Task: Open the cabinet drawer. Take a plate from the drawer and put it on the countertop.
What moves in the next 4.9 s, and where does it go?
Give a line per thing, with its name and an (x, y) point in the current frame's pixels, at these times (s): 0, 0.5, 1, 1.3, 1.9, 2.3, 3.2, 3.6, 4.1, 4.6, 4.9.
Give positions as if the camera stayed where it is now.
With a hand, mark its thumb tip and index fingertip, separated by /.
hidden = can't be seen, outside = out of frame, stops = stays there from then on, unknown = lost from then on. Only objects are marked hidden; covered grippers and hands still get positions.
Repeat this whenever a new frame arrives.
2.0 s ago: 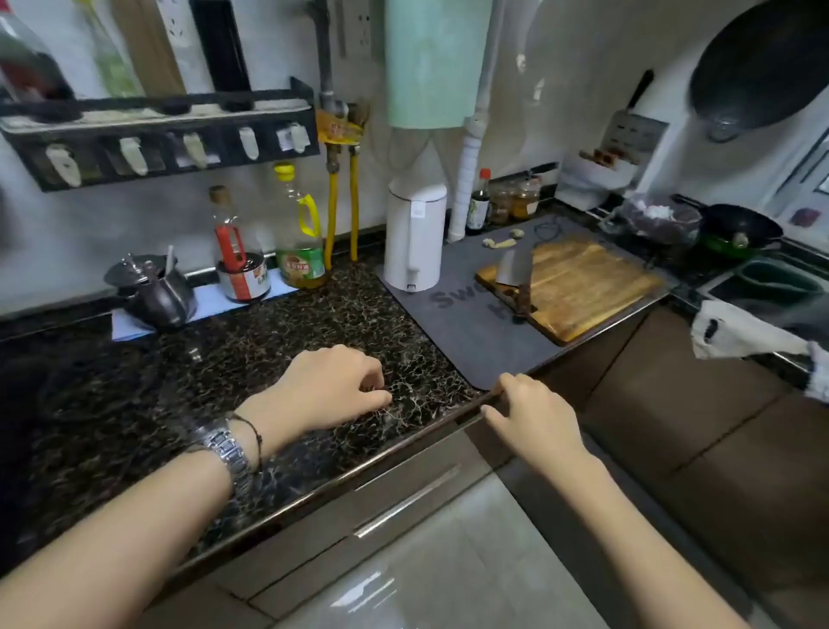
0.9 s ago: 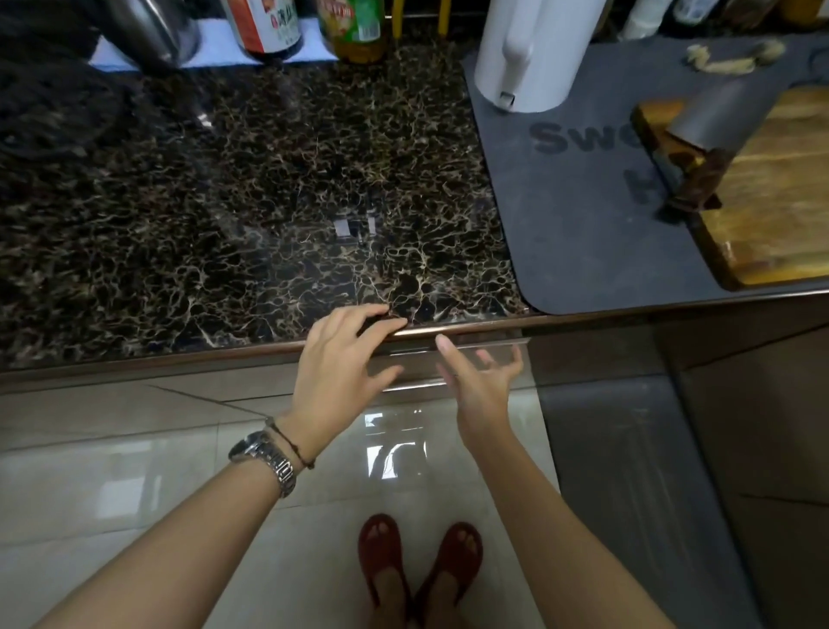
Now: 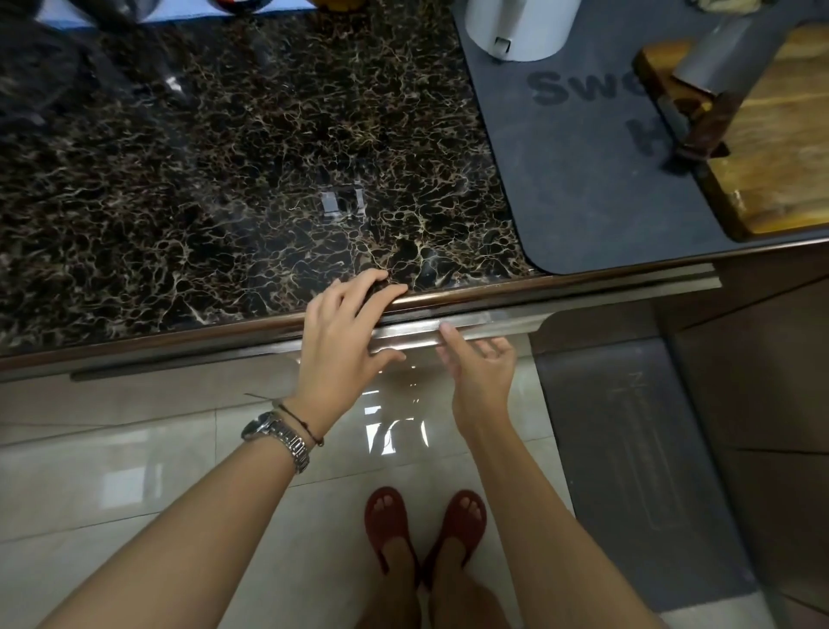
wire-rack cabinet drawer: (408, 329) (414, 351) (419, 378) (416, 384) (411, 396) (417, 420) (426, 443) (420, 450) stops
left hand: (405, 355)/(398, 284) (404, 384)/(394, 286) (415, 434)/(402, 377) (413, 442)/(402, 416) (422, 508)/(419, 483) (439, 577)/(430, 541) (462, 620)/(447, 587) (476, 452)/(478, 451) (515, 379)/(500, 374) (505, 363)/(491, 352) (499, 359)/(488, 350)
right hand: (439, 325)/(485, 326) (443, 362)/(497, 356) (451, 407)/(539, 382) (470, 426)/(488, 401) (501, 488)/(509, 472) (513, 543)/(521, 521) (534, 600)/(542, 579) (571, 429)/(569, 408) (581, 359)/(569, 333) (537, 356)/(525, 332) (532, 354)/(523, 331)

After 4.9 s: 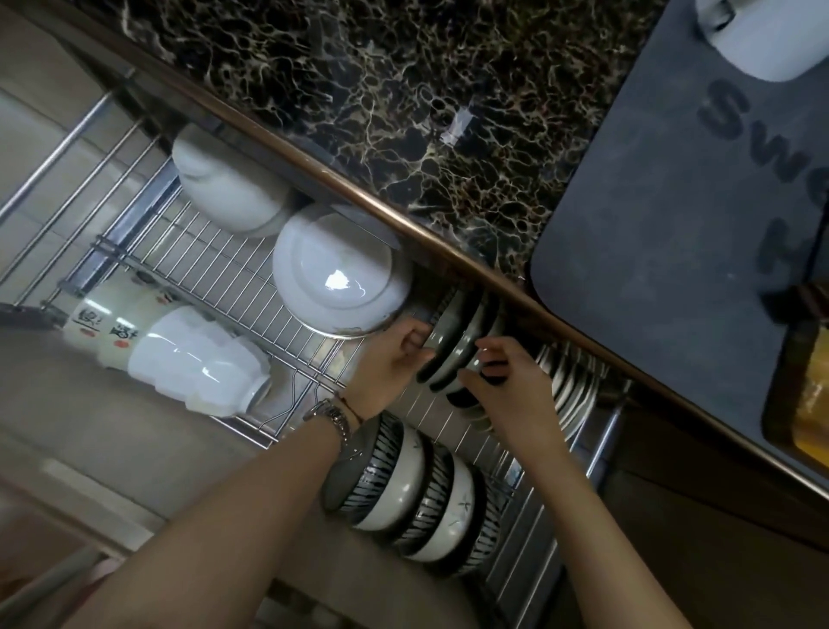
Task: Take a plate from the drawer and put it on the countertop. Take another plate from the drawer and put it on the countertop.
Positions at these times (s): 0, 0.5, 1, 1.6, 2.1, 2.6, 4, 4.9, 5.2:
blue-and-white striped plate: (443, 328) (410, 335) (322, 397) (393, 365) (331, 41) outside outside outside outside
left hand: (432, 354)/(429, 337) (399, 382)/(401, 366) (339, 514)/(345, 484) (227, 359)/(234, 273) outside outside outside (206, 248)/(223, 216) (386, 379)/(391, 358)
right hand: (460, 372)/(472, 344) (425, 353)/(461, 324) (361, 420)/(395, 373) (533, 407)/(560, 311) (570, 69)/outside outside outside (393, 370)/(443, 331) (482, 435)/(516, 401)

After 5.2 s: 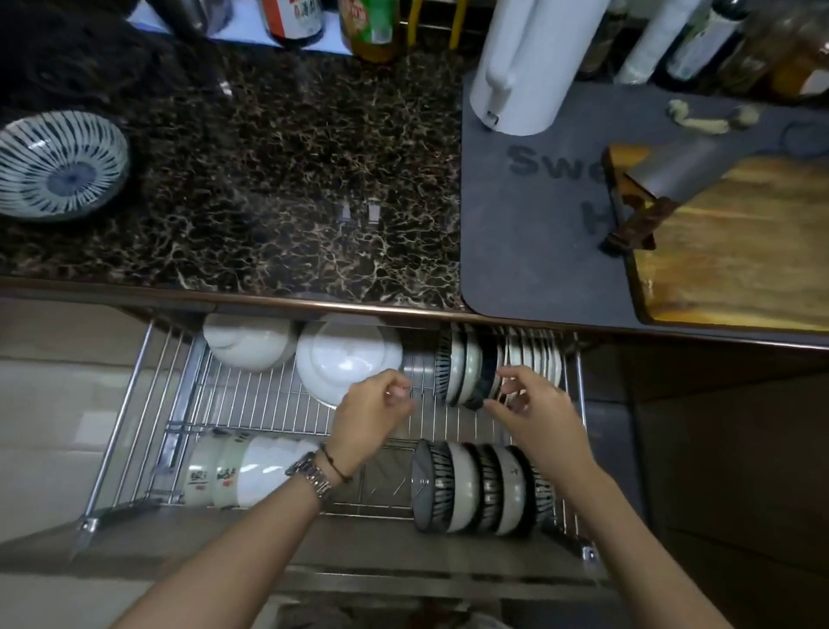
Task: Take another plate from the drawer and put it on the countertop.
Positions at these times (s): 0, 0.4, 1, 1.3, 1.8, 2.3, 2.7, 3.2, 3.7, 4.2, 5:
blue-and-white striped plate: (449, 364) (449, 364) (452, 367) (448, 367) (440, 377) (396, 409) (377, 436) (360, 397) (272, 201) (231, 106) (241, 111)
left hand: (417, 402)/(413, 389) (456, 392)/(444, 369) (449, 387)/(448, 369) (442, 384)/(442, 366) (431, 419)/(439, 398) (419, 457)/(420, 431) (331, 464)/(317, 420) (290, 441)/(276, 376) (172, 221)/(164, 148) (162, 99)/(170, 56) (186, 115)/(194, 74)
right hand: (483, 400)/(493, 373) (481, 392)/(486, 370) (479, 385)/(481, 364) (477, 381)/(476, 362) (431, 373)/(451, 349) (416, 401)/(421, 372) (417, 419)/(418, 388) (425, 381)/(417, 334) (337, 211)/(337, 139) (259, 118)/(277, 76) (268, 125)/(284, 89)

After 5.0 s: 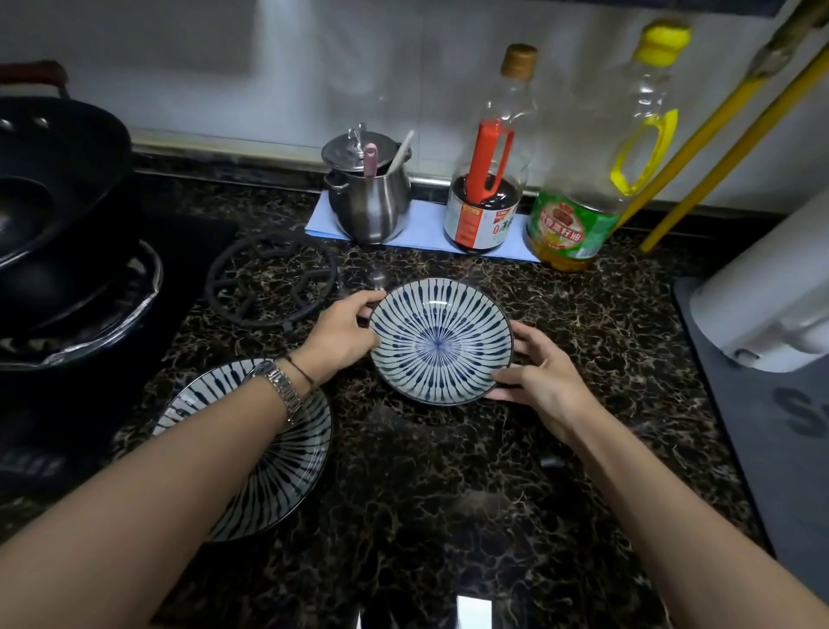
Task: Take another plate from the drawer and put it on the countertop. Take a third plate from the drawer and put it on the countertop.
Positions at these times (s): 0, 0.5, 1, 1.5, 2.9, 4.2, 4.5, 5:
left hand: (376, 345)/(385, 297) (387, 341)/(368, 293) (456, 461)/(471, 405) outside outside outside outside outside
right hand: (488, 373)/(498, 323) (492, 373)/(510, 344) (696, 542)/(720, 465) outside outside outside outside outside

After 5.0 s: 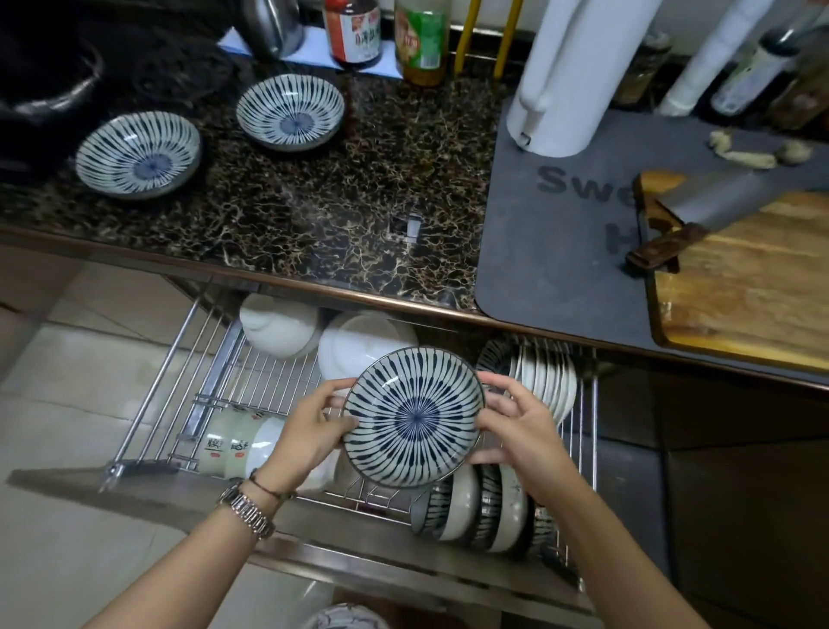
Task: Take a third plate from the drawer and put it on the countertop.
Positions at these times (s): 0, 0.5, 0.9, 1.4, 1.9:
blue-and-white striped plate: (413, 416) (404, 283) (388, 212) (377, 207) (377, 209)
left hand: (354, 421)/(360, 382) (333, 277)/(344, 233) (332, 205)/(340, 172) (328, 201)/(337, 170) (331, 196)/(335, 168)
right hand: (467, 420)/(470, 381) (468, 294)/(474, 254) (437, 221)/(445, 186) (419, 213)/(431, 187) (420, 219)/(434, 194)

